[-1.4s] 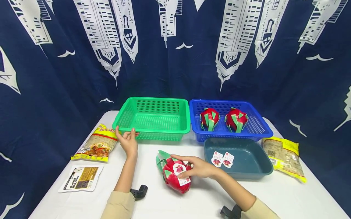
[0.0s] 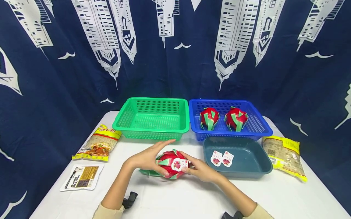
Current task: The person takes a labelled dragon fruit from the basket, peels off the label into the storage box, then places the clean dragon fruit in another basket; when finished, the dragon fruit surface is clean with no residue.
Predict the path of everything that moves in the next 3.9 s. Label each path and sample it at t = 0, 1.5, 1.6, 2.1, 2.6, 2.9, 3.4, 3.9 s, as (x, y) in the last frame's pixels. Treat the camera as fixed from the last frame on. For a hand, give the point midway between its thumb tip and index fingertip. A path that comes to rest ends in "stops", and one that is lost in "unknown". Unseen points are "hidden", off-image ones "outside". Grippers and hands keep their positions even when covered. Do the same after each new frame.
white fruit label sticker: (179, 165) (177, 162) (176, 162) (193, 162) (239, 158) (240, 160) (236, 159) (236, 159)
right hand: (185, 161) (187, 158) (187, 159) (206, 157) (245, 149) (243, 152) (238, 155) (239, 155)

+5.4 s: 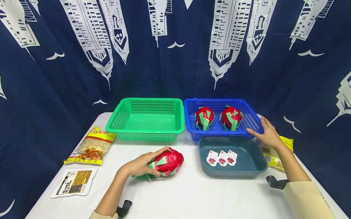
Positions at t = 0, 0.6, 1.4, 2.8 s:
red dragon fruit: (166, 163) (166, 164) (176, 140) (224, 125)
left hand: (168, 161) (167, 162) (175, 139) (224, 122)

